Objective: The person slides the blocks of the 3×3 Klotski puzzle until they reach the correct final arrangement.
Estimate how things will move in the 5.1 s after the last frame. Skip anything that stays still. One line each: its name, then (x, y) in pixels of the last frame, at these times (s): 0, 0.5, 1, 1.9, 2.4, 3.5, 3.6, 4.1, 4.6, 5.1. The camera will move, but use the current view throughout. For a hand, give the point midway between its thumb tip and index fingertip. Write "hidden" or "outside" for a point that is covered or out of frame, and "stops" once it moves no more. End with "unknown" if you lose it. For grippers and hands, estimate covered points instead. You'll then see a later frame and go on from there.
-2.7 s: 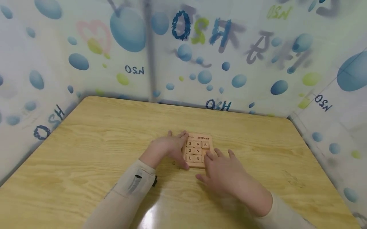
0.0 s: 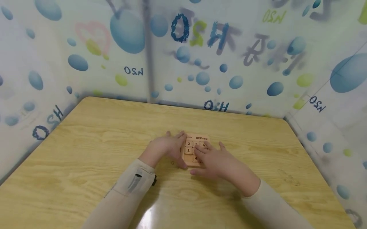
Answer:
wooden tile numbered 3: (196, 144) (196, 144) (196, 144) (196, 144) (198, 144) hidden hidden (205, 145) stops
wooden tile numbered 4: (196, 158) (190, 157) (188, 158) (188, 158) (188, 158) (188, 158) (188, 158) (189, 155) (189, 150) (189, 150)
right hand: (188, 162) (183, 170) (187, 170) (197, 158) (191, 153) (181, 156) (182, 154) (181, 164) unknown

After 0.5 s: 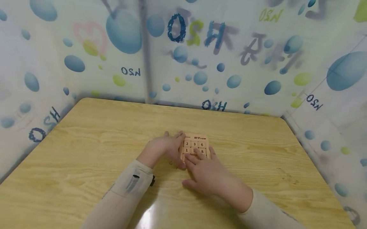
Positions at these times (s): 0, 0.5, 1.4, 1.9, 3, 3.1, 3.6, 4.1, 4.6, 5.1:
wooden tile numbered 3: (194, 144) (194, 144) (194, 144) (194, 144) hidden hidden (203, 145) stops
right hand: (182, 170) (186, 170) (195, 158) (189, 153) (179, 156) (180, 154) (179, 164) unknown

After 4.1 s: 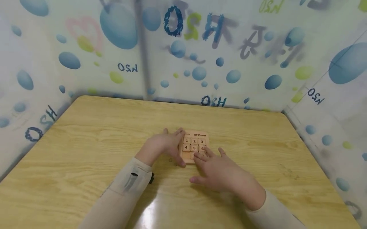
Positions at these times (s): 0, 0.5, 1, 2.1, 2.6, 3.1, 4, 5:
wooden tile numbered 5: (194, 148) (194, 148) (194, 148) (194, 148) (194, 148) (195, 155) stops
wooden tile numbered 6: (202, 149) (202, 149) (202, 149) (202, 149) (202, 149) (199, 149) (194, 148) (193, 154)
wooden tile numbered 7: (195, 156) (195, 156) (195, 156) (194, 156) (187, 156) stops

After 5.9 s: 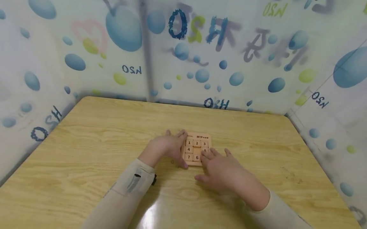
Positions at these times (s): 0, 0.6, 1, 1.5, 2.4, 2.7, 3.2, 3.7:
wooden tile numbered 5: (202, 158) (205, 158) (205, 158) (205, 158) (205, 151) (205, 151) (205, 151) (198, 150)
wooden tile numbered 8: (205, 151) (205, 151) (205, 150) (197, 151) (197, 151) (197, 151) (198, 156) (197, 157)
right hand: (195, 167) (202, 161) (196, 162) (198, 167) (191, 174) (195, 171) (192, 168) (192, 161)

